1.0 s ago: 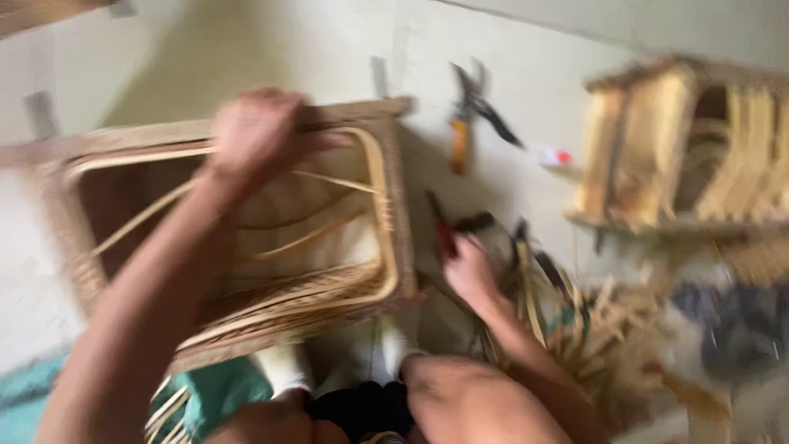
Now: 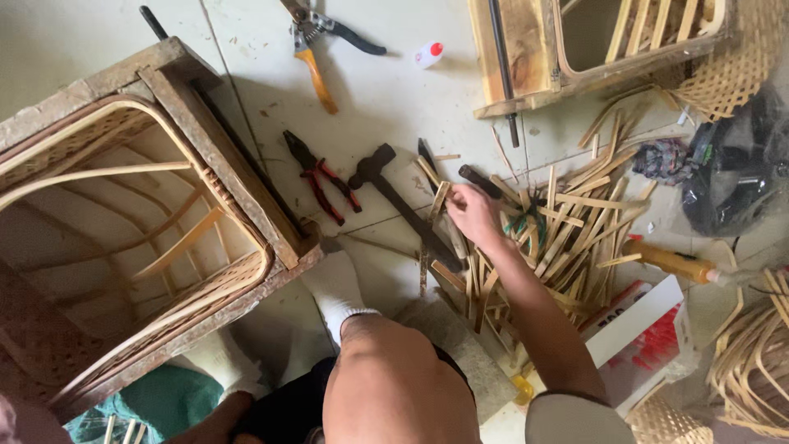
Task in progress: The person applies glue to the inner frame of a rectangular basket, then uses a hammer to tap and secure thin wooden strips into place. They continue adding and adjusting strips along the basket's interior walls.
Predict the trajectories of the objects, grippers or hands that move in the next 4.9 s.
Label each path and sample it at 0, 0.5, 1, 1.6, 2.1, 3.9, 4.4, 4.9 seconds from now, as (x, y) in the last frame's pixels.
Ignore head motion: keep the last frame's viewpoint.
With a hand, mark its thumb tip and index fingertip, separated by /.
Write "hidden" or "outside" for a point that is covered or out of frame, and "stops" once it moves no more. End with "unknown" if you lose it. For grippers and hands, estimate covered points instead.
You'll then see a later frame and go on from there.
rectangular woven basket in wooden frame: (123, 234) (121, 225) (119, 216) (136, 206) (123, 199) hidden hidden hidden
thin bamboo strip: hidden (519, 212) (606, 178) (188, 162) (210, 168) (126, 222) stops
right hand: (449, 203)/(451, 194) (558, 213)/(568, 214) (654, 145)/(671, 145) outside outside (490, 241)/(495, 233) (491, 216)/(500, 213) (464, 162)/(467, 151)

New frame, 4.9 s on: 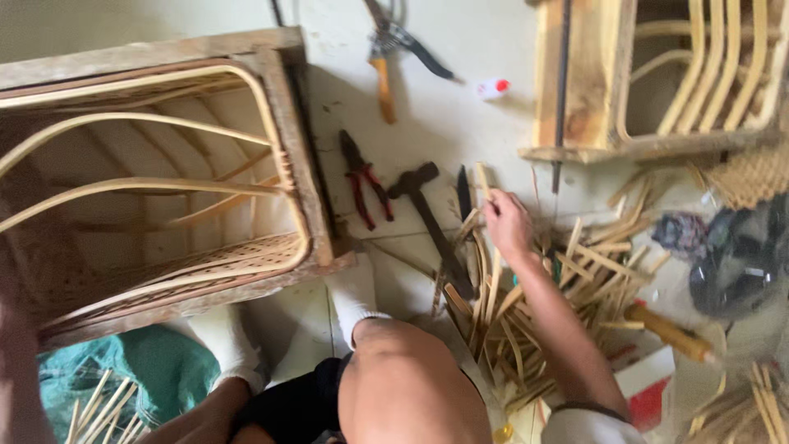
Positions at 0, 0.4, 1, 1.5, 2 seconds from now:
rectangular woven basket in wooden frame: hidden (155, 174) (188, 160) (192, 165) (148, 150)
thin bamboo strip: (496, 234) (336, 55) outside outside (10, 224)
right hand: (488, 200)/(493, 190) (351, 97)/(330, 50) outside outside (14, 232)/outside

